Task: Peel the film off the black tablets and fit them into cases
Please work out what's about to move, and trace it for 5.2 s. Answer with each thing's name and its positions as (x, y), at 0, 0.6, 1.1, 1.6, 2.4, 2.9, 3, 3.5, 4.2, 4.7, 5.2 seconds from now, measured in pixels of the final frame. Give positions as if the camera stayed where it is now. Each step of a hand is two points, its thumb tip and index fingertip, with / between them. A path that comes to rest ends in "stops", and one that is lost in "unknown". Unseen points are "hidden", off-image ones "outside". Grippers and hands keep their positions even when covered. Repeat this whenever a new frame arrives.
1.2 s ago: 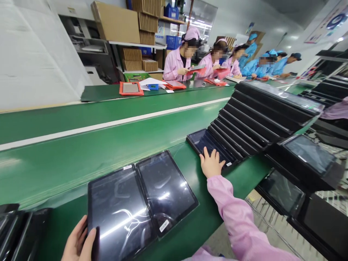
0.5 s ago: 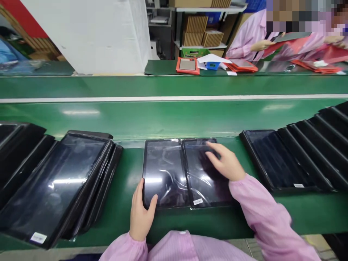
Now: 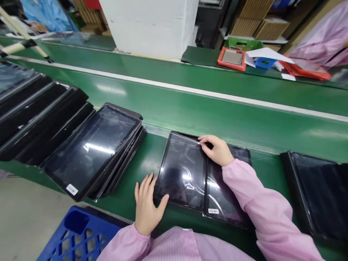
clear protective film with label: (182, 171) (205, 176) (208, 177) (194, 177) (175, 175) (163, 184) (176, 182) (179, 167) stops
clear protective film with label: (227, 185) (227, 185) (227, 185) (227, 185) (227, 185) (227, 185) (227, 185) (227, 185) (227, 185) (227, 185) (239, 188)
left hand: (163, 193)/(157, 178) (169, 197)/(157, 175) (173, 204)/(157, 176) (164, 193)/(158, 177) unknown
right hand: (203, 145)/(201, 146) (214, 142)/(220, 144) (213, 141)/(219, 141) (215, 148)/(221, 151) (193, 182)/(179, 174) (190, 181)/(181, 168) (200, 164)/(195, 144) (210, 140)/(216, 124) (242, 155)/(241, 152) (244, 155)/(243, 155) (261, 157)/(259, 159)

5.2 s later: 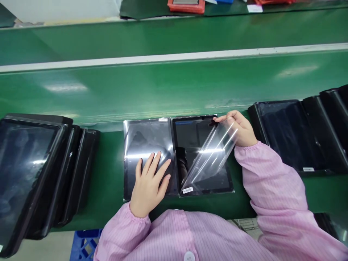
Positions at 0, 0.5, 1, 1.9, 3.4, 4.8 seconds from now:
black tablet: (202, 154) (202, 154) (202, 154) (202, 154) (214, 166) (228, 156)
clear protective film with label: (212, 156) (211, 154) (217, 156) (220, 160) (223, 163) (235, 148)
left hand: (165, 174)/(170, 161) (166, 173)/(170, 160) (171, 173)/(173, 158) (175, 165)/(176, 150) (216, 181)/(202, 156) (191, 173)/(210, 147)
right hand: (226, 117)/(227, 119) (224, 115)/(228, 117) (226, 115)/(228, 116) (218, 126)/(222, 131) (240, 123)/(237, 128) (252, 149)/(237, 145)

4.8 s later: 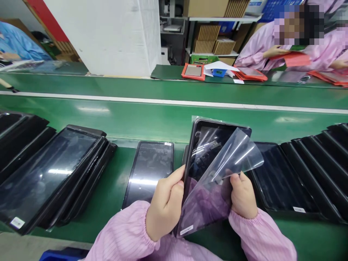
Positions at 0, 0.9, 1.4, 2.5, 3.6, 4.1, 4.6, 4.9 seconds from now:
black tablet: (213, 176) (273, 151) (176, 181) (200, 169) (202, 168) (196, 186) (198, 188) (201, 186)
clear protective film with label: (222, 174) (246, 152) (175, 182) (199, 171) (201, 169) (201, 188) (221, 193) (222, 191)
left hand: (182, 177)/(196, 162) (160, 142)/(174, 138) (153, 131)/(169, 123) (180, 182)/(194, 164) (181, 197)/(186, 182) (179, 210)/(185, 195) (178, 209)/(192, 191) (179, 211)/(187, 194)
right hand: (229, 171)/(222, 170) (226, 176)/(229, 163) (204, 189)/(191, 185) (216, 167)/(215, 163) (223, 161)/(230, 147) (223, 159)/(232, 143) (247, 174)/(252, 176) (270, 201)/(256, 183)

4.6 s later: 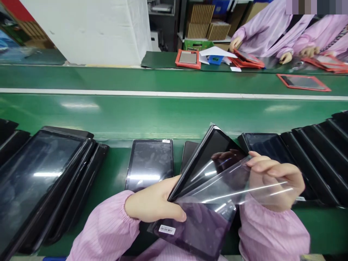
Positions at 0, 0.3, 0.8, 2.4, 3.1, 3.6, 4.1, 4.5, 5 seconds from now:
black tablet: (206, 192) (209, 189) (209, 187) (203, 178) (206, 176) (207, 173) (205, 173) (195, 172) (152, 183)
clear protective film with label: (231, 196) (233, 194) hidden (196, 184) (185, 202) (178, 200) (175, 195) (193, 169) (152, 183)
left hand: (186, 220)/(199, 196) (186, 221)/(193, 200) (186, 221)/(195, 200) (174, 160)/(172, 163) (170, 169)/(162, 172) (169, 170)/(162, 169) (168, 165)/(165, 166) (174, 165)/(164, 144) (135, 173)/(134, 165)
right hand: (262, 174)/(266, 176) (295, 208)/(272, 184) unknown

